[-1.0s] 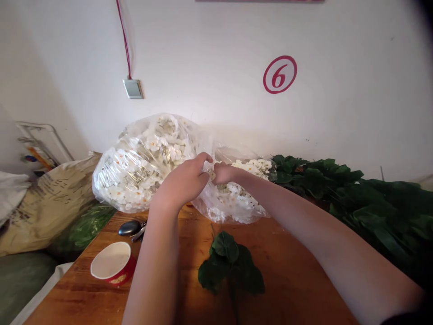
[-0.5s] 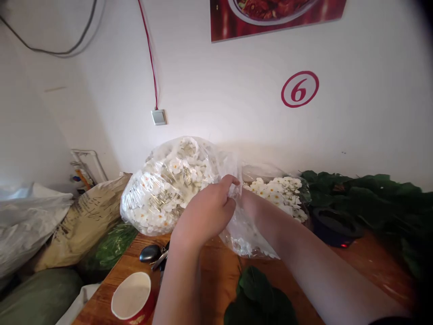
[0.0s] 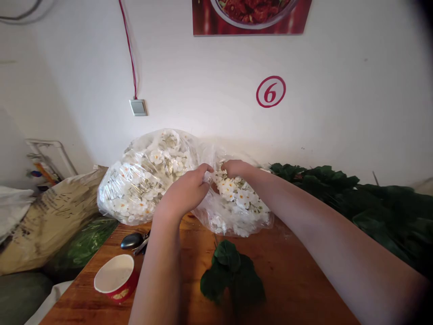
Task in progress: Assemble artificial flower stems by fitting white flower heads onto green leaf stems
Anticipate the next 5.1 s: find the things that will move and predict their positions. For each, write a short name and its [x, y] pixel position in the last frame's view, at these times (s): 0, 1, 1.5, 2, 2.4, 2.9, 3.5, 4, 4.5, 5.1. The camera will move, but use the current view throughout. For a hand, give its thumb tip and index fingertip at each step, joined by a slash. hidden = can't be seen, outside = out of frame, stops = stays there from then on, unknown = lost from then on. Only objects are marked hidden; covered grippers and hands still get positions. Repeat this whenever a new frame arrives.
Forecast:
green leaf stem: [231, 276] [231, 276] [231, 276] [231, 276] [231, 276] [231, 276] [231, 276] [251, 288] [276, 278] [275, 275]
bunch of white flower heads: hidden [234, 164] [297, 214] [274, 237] [259, 235] [259, 233] [290, 212] [297, 207] [295, 207] [301, 189]
clear plastic bag of white flowers: [177, 181] [177, 181] [188, 178] stops
left hand: [204, 183]/[213, 173] [203, 185]/[209, 178] [260, 211]/[273, 193] [267, 240]/[269, 227] [257, 234]/[258, 239] [257, 235]/[259, 235] [243, 242]/[228, 250] [246, 301]/[259, 292] [293, 273]/[285, 271] [278, 260]/[279, 260]
right hand: [226, 177]/[221, 171] [244, 146]/[237, 154] [276, 186]/[275, 200] [281, 207]/[268, 216] [261, 235]/[257, 229] [256, 239]/[255, 230] [287, 208]/[285, 210] [295, 206]/[290, 205] [296, 203]/[292, 204] [302, 185]/[303, 185]

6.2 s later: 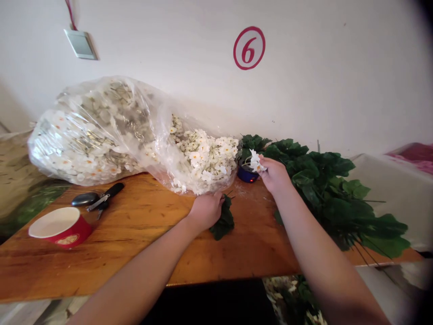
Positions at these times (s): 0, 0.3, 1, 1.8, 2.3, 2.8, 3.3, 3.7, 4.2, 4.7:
bunch of white flower heads: [256, 162] [251, 185] [250, 186] [249, 188] [249, 185] [249, 186] [249, 186] [248, 187] [245, 191] [239, 194]
right hand: [257, 159]/[259, 158] [252, 184]/[252, 183] unknown

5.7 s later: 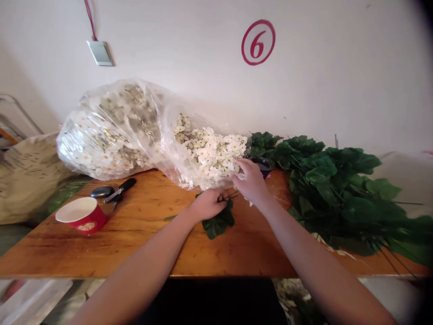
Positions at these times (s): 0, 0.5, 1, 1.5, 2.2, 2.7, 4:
green leaf stem: [217, 218] [217, 216] [219, 213] [221, 209] [220, 212] [215, 198] [197, 194]
bunch of white flower heads: [245, 184] [241, 186] [224, 177] [222, 180] [225, 187] [258, 164] [248, 173]
left hand: [224, 203]/[227, 202] [218, 203]/[223, 204] [222, 197]/[225, 197] [226, 194]/[222, 194] [220, 194]/[224, 191] [216, 183]/[223, 182] [220, 186]/[217, 186]
right hand: [233, 173]/[232, 162] [221, 174]/[216, 174] [226, 184]/[225, 178] [226, 190]/[224, 190] [230, 191]/[219, 187] [258, 162]/[259, 162] [245, 168]/[248, 172]

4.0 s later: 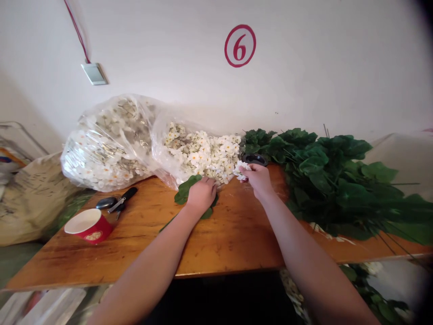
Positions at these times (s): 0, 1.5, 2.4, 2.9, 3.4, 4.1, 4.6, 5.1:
green leaf stem: [195, 196] [201, 202] stops
bunch of white flower heads: [242, 171] [257, 153] [245, 182] [246, 182] [245, 182] [237, 192] [249, 185] [247, 194]
left hand: [216, 186]/[214, 186] [223, 193]/[220, 197] [225, 194]/[225, 197] stops
right hand: [238, 167]/[242, 169] [253, 154]/[258, 151] [242, 179]/[246, 179] [242, 179]/[246, 180] [243, 179]/[245, 180] [239, 187]/[239, 182] [255, 173]/[254, 171] [247, 181]/[248, 178]

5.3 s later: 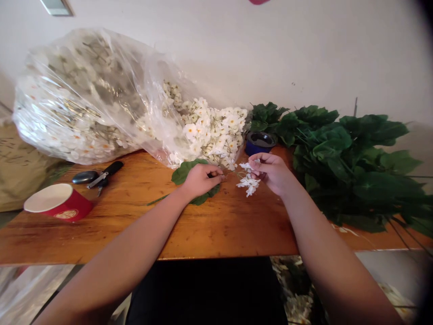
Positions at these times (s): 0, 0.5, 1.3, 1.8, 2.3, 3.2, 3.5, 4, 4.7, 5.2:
bunch of white flower heads: [249, 179] [251, 179] [252, 182] [251, 182] [252, 182] [249, 185] [245, 188] [244, 182] [240, 184] [240, 184]
right hand: [251, 164]/[252, 161] [251, 165]/[251, 161] [253, 166]/[251, 161] [252, 166]/[250, 160] [250, 166]/[250, 159] [238, 162]/[242, 162] [235, 163]/[238, 163] [237, 182]/[238, 176] [235, 180]/[236, 185] [233, 180]/[236, 182]

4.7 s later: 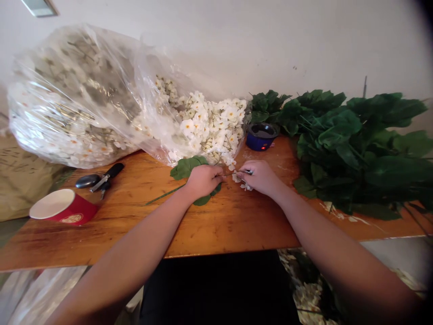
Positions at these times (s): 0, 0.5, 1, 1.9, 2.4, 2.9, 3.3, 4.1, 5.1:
green leaf stem: [194, 179] [193, 178] [193, 177] [191, 178] [195, 180] [203, 185] stops
bunch of white flower heads: [242, 179] [243, 178] [238, 181] [239, 181] [240, 178] [242, 179] [244, 173] [245, 167] [238, 172]
left hand: [225, 178]/[220, 180] [225, 177]/[221, 180] [223, 172]/[220, 178] [225, 178]/[221, 185] [228, 173]/[226, 176] [208, 145]/[210, 151] [200, 138]/[206, 148] [195, 136]/[204, 138] [218, 160]/[210, 135]
right hand: [237, 175]/[238, 179] [235, 174]/[238, 176] [233, 176]/[235, 179] [236, 175]/[234, 178] [235, 170]/[236, 173] [237, 170]/[237, 175] [233, 168]/[234, 149] [220, 149]/[219, 156] [216, 156]/[216, 163]

